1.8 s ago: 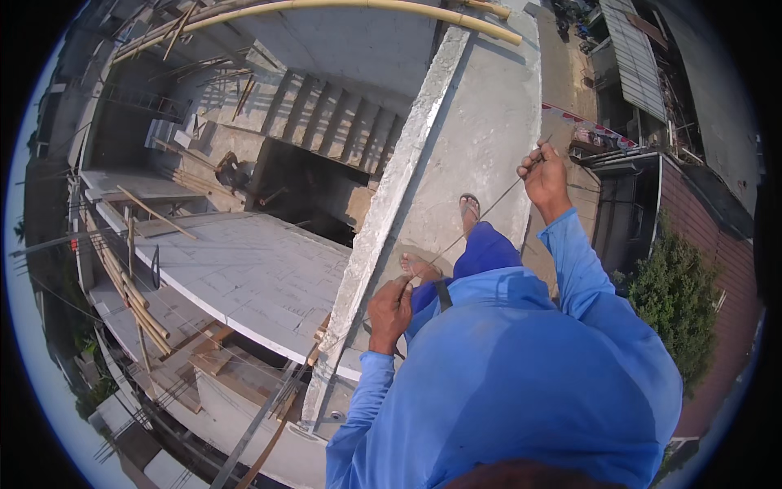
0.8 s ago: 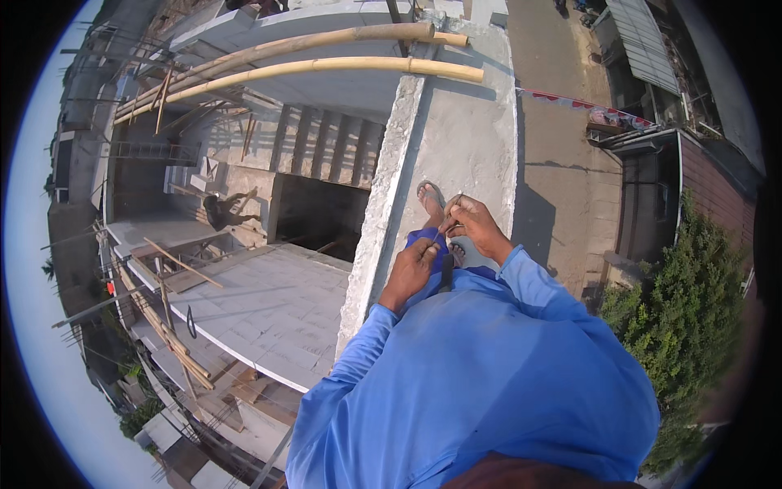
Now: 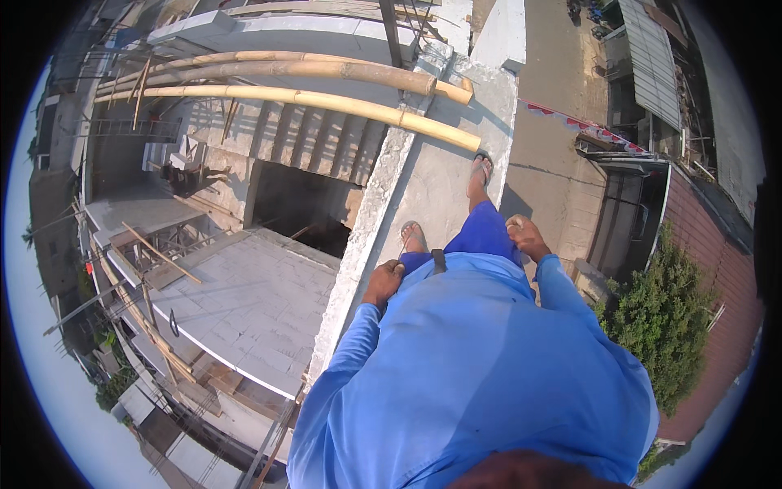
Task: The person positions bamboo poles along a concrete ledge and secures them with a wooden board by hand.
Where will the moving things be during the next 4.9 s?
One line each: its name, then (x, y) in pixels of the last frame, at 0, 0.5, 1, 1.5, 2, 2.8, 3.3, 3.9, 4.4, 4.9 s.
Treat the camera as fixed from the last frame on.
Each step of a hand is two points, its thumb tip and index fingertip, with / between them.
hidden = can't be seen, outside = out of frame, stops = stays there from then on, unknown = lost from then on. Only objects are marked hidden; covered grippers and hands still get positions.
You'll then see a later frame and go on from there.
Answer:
weathered brown bamboo pole: (293, 68) (293, 68) (293, 68) (293, 68) (333, 80) (338, 84) (338, 89) (332, 84) (334, 81) (339, 86)
orange-tan bamboo pole: (305, 57) (305, 57) (305, 57) (305, 57) (305, 57) (305, 57) (305, 57) (347, 68) (353, 71) (357, 74)
thin metal tie wire: (398, 268) (448, 230) (401, 154) (407, 153) (411, 151) (414, 156) (411, 166) (397, 106) (396, 99) (396, 98)
left hand: (402, 265)/(402, 264) (451, 231)/(451, 234) (393, 143)/(400, 148) (412, 154)/(418, 152) (421, 142)/(425, 138) (421, 146)/(428, 145) (423, 161)/(425, 166) (403, 101)/(399, 103) stops
right hand: (508, 229)/(507, 226) (528, 180)/(528, 182) (453, 90)/(448, 78) (408, 99)/(392, 76) (409, 103)/(394, 81) (410, 110)/(396, 89) (408, 111)/(394, 90) (404, 93)/(400, 87) (424, 82)/(433, 87) (422, 83)/(434, 89)

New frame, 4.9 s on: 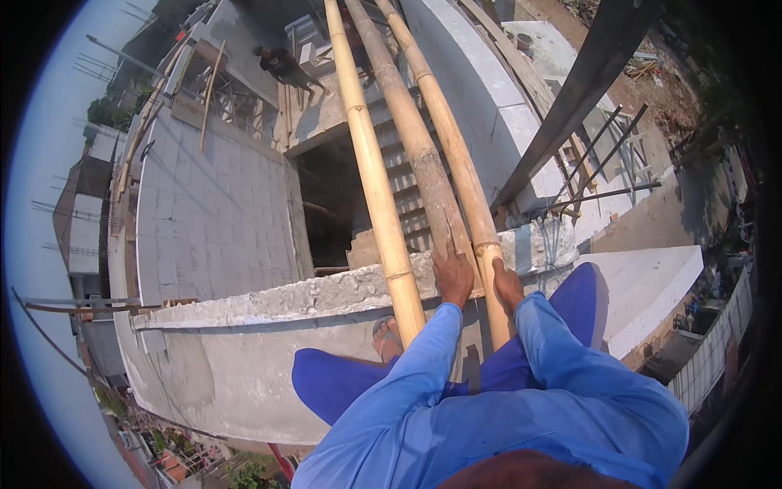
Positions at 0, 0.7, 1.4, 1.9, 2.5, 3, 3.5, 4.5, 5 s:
pale yellow bamboo pole: (373, 177) (373, 177) (373, 177) (373, 177) (373, 177) (373, 177) (373, 177) (360, 182) (356, 150)
weathered brown bamboo pole: (420, 149) (435, 184) (427, 192) (406, 158) (403, 155) (402, 149) (398, 153) (391, 152) (389, 139)
orange-tan bamboo pole: (457, 159) (472, 202) (474, 211) (445, 170) (439, 167) (438, 158) (434, 157) (449, 207) (449, 207)
thin metal tie wire: (450, 238) (449, 229) (433, 230) (423, 243) (420, 239) (421, 236) (419, 242) (385, 245) (414, 234)
left hand: (461, 255)/(448, 239) (459, 252)/(446, 236) (444, 255)/(431, 239) (433, 258)/(422, 243) (429, 265)/(419, 250) (434, 264)/(423, 249) (432, 263)/(420, 251) (390, 248)/(394, 252) (417, 245)/(415, 241)
right hand: (498, 258)/(504, 275) (500, 262)/(505, 278) (483, 273)/(492, 283) (465, 283)/(481, 286) (460, 287)/(472, 290) (459, 296)/(468, 292) (462, 281)/(481, 265) (431, 270)/(432, 259) (431, 279)/(434, 264)

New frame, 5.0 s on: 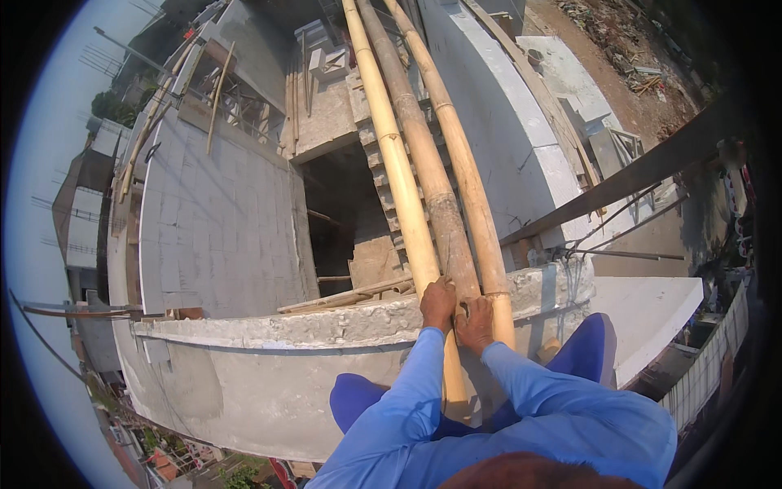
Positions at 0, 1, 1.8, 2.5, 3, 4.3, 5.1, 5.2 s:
pale yellow bamboo pole: (406, 196) (428, 233) (450, 279) stops
weathered brown bamboo pole: (434, 181) (449, 238) (455, 263) stops
orange-tan bamboo pole: (468, 177) (468, 177) (468, 177) (468, 177) (488, 269) (492, 290) (491, 308) (492, 311)
thin metal tie wire: (446, 271) (477, 276) (479, 274) (407, 312) (417, 309) (482, 286) (476, 290) (475, 288)
left hand: (449, 284)/(446, 278) (460, 292)/(471, 277) (457, 288)/(468, 277) (415, 321)/(420, 330) (423, 325)/(420, 330) (467, 305)/(474, 295) stops
right hand: (462, 317)/(466, 303) (463, 325)/(465, 314) (620, 353)/(621, 350) (511, 331)/(517, 327) (492, 383)/(507, 366) (533, 366)/(545, 348) (491, 382)/(496, 366) (491, 382)/(496, 369)

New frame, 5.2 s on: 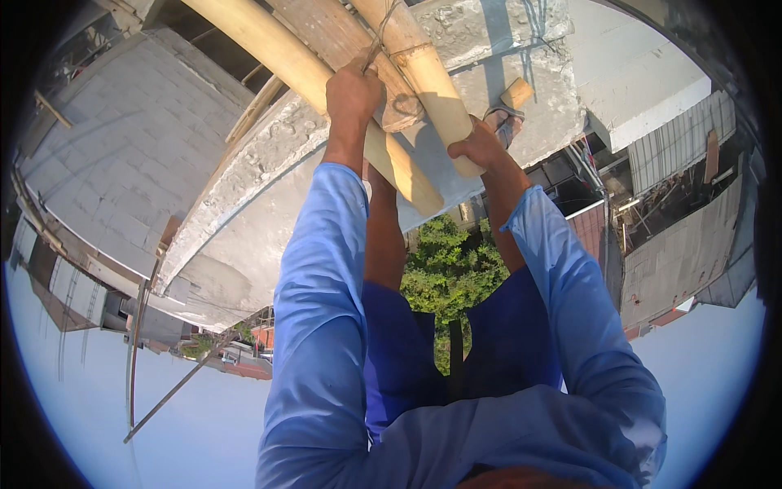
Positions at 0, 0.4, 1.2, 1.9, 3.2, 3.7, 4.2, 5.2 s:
weathered brown bamboo pole: (336, 37) (336, 37) (336, 37) (336, 37) outside outside (324, 6) hidden
orange-tan bamboo pole: (418, 61) (447, 44) (434, 47) (467, 53) hidden hidden hidden hidden
thin metal tie wire: (376, 44) (398, 38) (386, 39) (383, 51) (395, 46) (344, 61) (229, 229) (259, 178)
left hand: (376, 67)/(370, 51) (397, 59)/(388, 46) (380, 66)/(379, 46) (380, 69)/(376, 52) (391, 66)/(391, 48) (330, 88)/(329, 73) (237, 258)/(235, 248) (261, 215)/(270, 213)
right hand: (450, 152)/(451, 129) (478, 137)/(479, 117) (469, 146)/(467, 122) (494, 137)/(489, 117) (402, 96)/(418, 75) (402, 99)/(417, 79) (397, 95)/(410, 79) unknown

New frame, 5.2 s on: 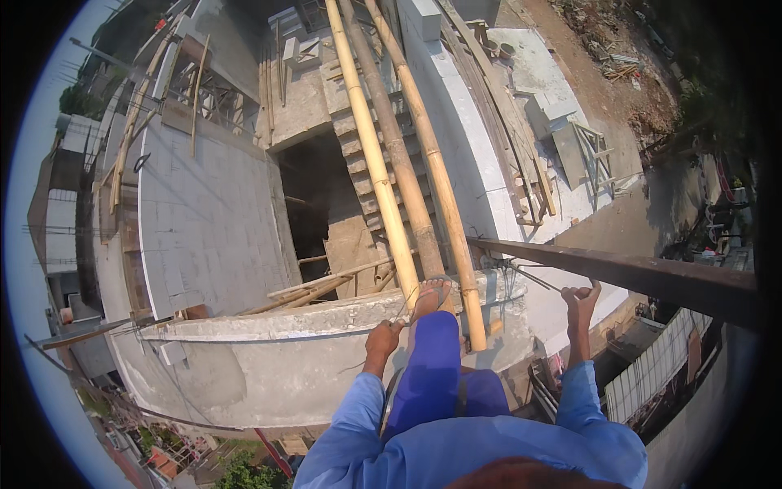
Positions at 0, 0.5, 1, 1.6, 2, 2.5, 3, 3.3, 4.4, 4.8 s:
thin metal tie wire: (401, 311) (351, 266) (338, 235) (340, 260) (345, 269) (346, 265) (352, 219) (336, 216) hidden hidden
left hand: (400, 320)/(389, 327) (346, 284)/(345, 283) (331, 261)/(333, 258) (332, 290)/(334, 290) (339, 293)/(343, 292) (337, 297)/(337, 293) (338, 232)/(339, 230) (328, 223)/(328, 228) (323, 209)/(327, 207) (334, 223)/(339, 218)
right hand: (565, 290)/(590, 279) (581, 282)/(611, 256) (577, 271)/(593, 258) (565, 281)/(594, 254) (581, 273)/(604, 250) (569, 269)/(584, 252) (583, 284)/(588, 278) (582, 293)/(590, 285) (573, 292)/(593, 266) (570, 293)/(590, 268)

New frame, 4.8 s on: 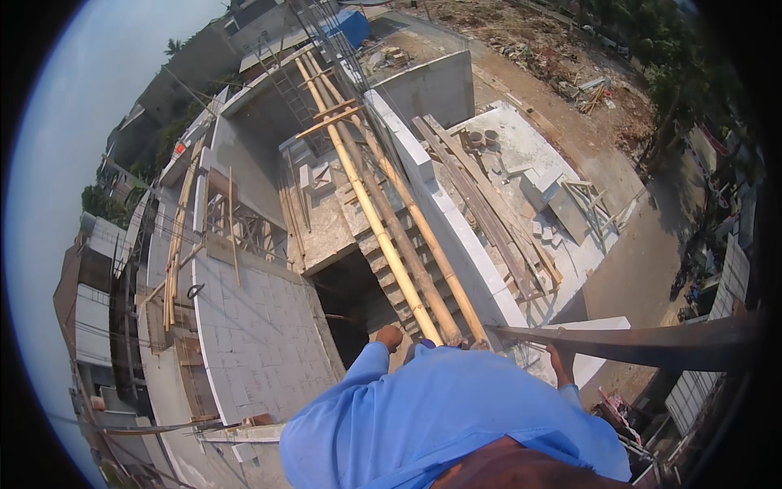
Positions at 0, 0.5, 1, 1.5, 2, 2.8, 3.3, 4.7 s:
thin metal tie wire: hidden hidden hidden hidden (378, 323) (363, 307) (376, 288) (355, 237)
left hand: (393, 345)/(395, 342) (395, 340)/(395, 336) (391, 346)/(392, 341) (395, 318)/(395, 320) (390, 333)/(391, 333) (379, 313)/(381, 313) (366, 296)/(371, 297) (347, 243)/(350, 245)
right hand: (547, 351)/(559, 332) (542, 348)/(554, 327) (543, 350)/(555, 328) (551, 361)/(565, 336) (545, 355)/(559, 333) (556, 362)/(570, 350) (560, 361)/(571, 358) (568, 363)/(563, 373)

